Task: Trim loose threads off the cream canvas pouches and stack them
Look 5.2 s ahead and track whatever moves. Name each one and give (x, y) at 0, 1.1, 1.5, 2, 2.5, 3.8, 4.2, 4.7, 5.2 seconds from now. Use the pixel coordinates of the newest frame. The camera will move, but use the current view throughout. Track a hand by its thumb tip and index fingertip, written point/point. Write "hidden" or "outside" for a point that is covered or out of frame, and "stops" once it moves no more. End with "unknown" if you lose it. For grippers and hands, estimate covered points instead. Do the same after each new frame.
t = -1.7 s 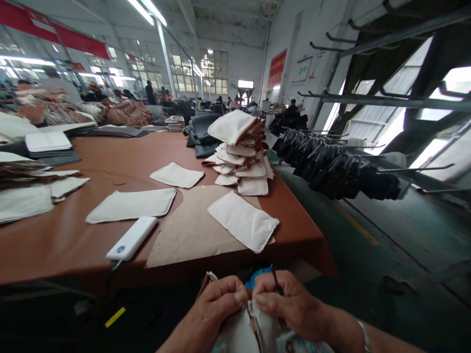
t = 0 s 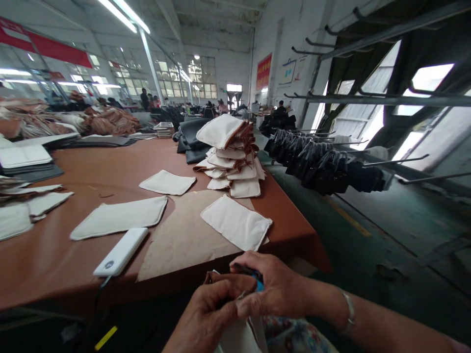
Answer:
cream canvas pouch with brown lining: (241, 329) (236, 336) (244, 335) (253, 341) (251, 322) (223, 340) (226, 319) (230, 317) (230, 318)
thin black thread-trimming tool: (247, 271) (269, 343) (275, 288) (271, 282) (274, 269) (241, 286) (247, 268) (253, 273) (260, 278)
left hand: (249, 300)/(245, 317) (246, 296)/(242, 332) (254, 316)/(235, 343) (250, 326)/(235, 350) (242, 314)/(225, 334) (227, 326)/(220, 318) (229, 300)/(229, 303) (243, 302)/(239, 316) (240, 304)/(236, 319)
right hand: (241, 319)/(234, 277) (254, 321)/(245, 322) (258, 308)/(253, 311) (254, 328)/(256, 330) (259, 294)/(263, 299) (234, 349)/(241, 309) (235, 298)/(242, 293) (238, 292)/(238, 295) (242, 303)/(241, 299)

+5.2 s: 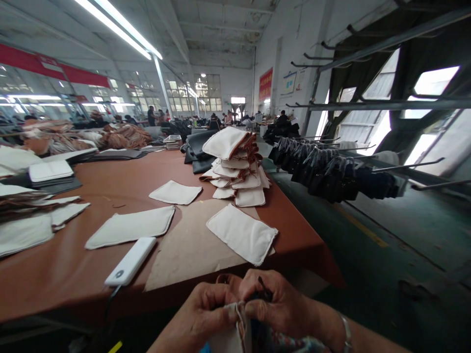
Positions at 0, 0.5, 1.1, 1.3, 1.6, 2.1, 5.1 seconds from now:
cream canvas pouch with brown lining: (235, 329) (243, 332) (246, 334) (247, 335) (249, 337) (238, 332) (273, 219)
thin black thread-trimming tool: (264, 288) (252, 276) (254, 278) (253, 276) (245, 283) (269, 344) (248, 235)
left hand: (245, 313)/(242, 330) (250, 308)/(233, 325) (243, 311)/(237, 324) (246, 306)/(238, 324) (252, 305)/(242, 322) (239, 285)/(245, 325) unknown
right hand: (247, 313)/(247, 310) (239, 312)/(246, 302) (248, 309)/(247, 309) (244, 309)/(248, 305) (252, 305)/(250, 306) (256, 322)/(248, 320) (251, 245)/(255, 235)

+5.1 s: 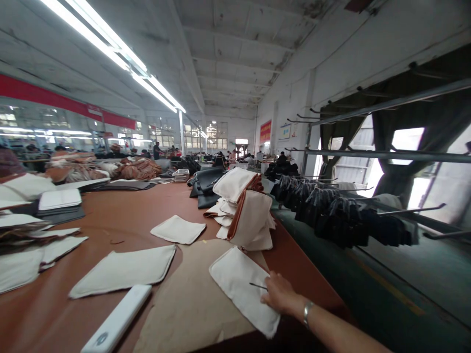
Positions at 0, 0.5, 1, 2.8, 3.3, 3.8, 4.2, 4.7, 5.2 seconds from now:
cream canvas pouch with brown lining: (244, 288) (248, 297) (244, 279) outside outside outside outside outside outside
thin black thread-trimming tool: (260, 286) (271, 325) (263, 267) (286, 319) (286, 334) (283, 341) (278, 337) (273, 330) (271, 329)
right hand: (264, 301)/(267, 287) (285, 339)/(275, 315) (262, 275)/(267, 277) outside outside outside outside outside outside

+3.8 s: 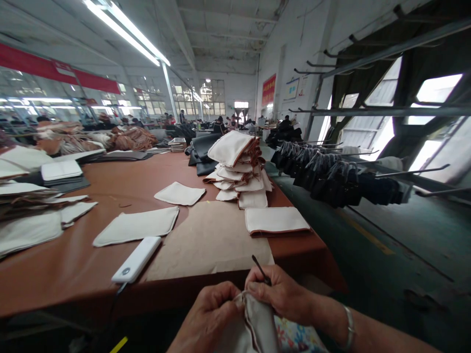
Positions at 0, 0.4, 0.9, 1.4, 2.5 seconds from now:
thin black thread-trimming tool: (261, 271) (258, 268) (255, 264) (254, 263) hidden
left hand: (248, 302)/(242, 315) (250, 298)/(246, 312) (248, 290)/(242, 306) (250, 288)/(243, 305) (254, 279)/(249, 314)
right hand: (246, 288)/(254, 298) (248, 299)/(250, 296) (247, 293)/(248, 291) (252, 289)/(249, 289) (264, 304)/(257, 310)

